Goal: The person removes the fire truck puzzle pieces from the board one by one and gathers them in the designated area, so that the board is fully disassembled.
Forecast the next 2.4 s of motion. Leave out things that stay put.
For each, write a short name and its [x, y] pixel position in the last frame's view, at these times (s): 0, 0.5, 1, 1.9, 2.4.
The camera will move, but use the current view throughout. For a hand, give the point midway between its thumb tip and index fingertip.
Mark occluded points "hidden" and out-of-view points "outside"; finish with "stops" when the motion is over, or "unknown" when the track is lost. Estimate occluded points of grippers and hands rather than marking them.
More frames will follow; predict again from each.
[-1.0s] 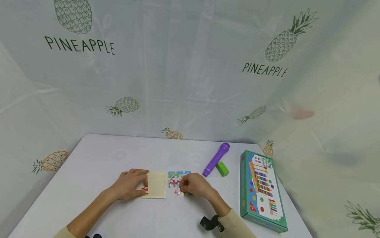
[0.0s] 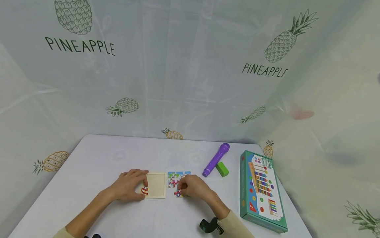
right hand: [179, 195] [179, 198] [169, 194] [144, 194] unknown

